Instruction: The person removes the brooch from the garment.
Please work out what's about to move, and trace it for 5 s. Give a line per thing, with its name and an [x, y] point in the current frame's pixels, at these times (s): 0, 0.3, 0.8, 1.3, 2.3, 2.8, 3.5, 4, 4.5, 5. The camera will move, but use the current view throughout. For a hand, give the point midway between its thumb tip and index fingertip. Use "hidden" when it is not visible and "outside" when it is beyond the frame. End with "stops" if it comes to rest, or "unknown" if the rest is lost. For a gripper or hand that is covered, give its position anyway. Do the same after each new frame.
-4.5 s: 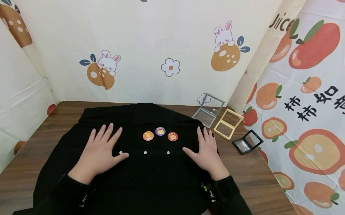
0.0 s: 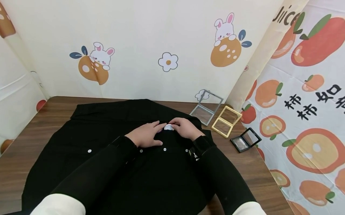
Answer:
right hand: [170, 126] [170, 125] [170, 128] [169, 131] [168, 138] stops

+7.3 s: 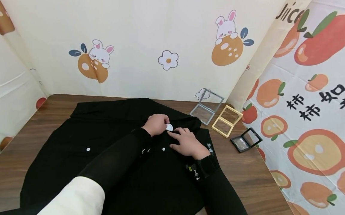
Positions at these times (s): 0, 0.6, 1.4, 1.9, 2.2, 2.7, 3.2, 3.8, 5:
red round badge brooch: [169, 128] [166, 127] [164, 127] [159, 124] [153, 124] [155, 123] [155, 128] [156, 134] [158, 135]
left hand: [167, 126] [164, 125] [161, 124] [155, 122] [149, 123] [149, 124] [148, 131] [149, 138] [151, 139]
right hand: [168, 139] [168, 139] [168, 140] [169, 140] [166, 138] [157, 126] [158, 128] [158, 134] [158, 136]

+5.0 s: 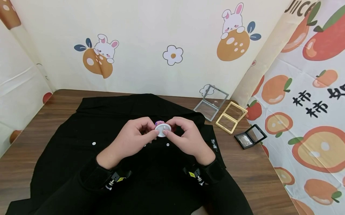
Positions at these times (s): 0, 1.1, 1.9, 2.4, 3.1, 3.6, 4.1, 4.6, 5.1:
red round badge brooch: [163, 130] [162, 129] [161, 129] [161, 130] [164, 132] [164, 134] [167, 139] stops
left hand: [156, 134] [156, 134] [156, 131] [156, 131] [158, 134] [159, 136] [160, 140] [157, 137] [147, 129]
right hand: [163, 131] [162, 129] [162, 130] [162, 130] [163, 133] [163, 135] [162, 139] [162, 140] [164, 142]

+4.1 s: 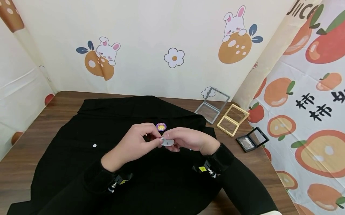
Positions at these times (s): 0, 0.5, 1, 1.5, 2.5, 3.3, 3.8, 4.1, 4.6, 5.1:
red round badge brooch: [168, 142] [167, 143] [167, 144] [176, 128] [207, 101] [209, 106] [207, 109] stops
left hand: [161, 143] [158, 140] [148, 132] [141, 133] stops
right hand: [163, 141] [163, 143] [165, 145] [175, 131] [207, 102] [211, 107] [209, 109] stops

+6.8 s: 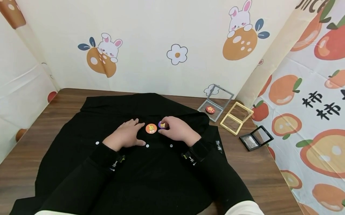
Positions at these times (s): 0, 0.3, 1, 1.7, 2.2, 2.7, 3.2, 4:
orange round badge brooch: [151, 128] [151, 128] [150, 129] [150, 129] [150, 127] [151, 124] [151, 122] [151, 121]
right hand: [159, 128] [156, 128] [152, 132] [151, 130] [152, 129] [153, 126] stops

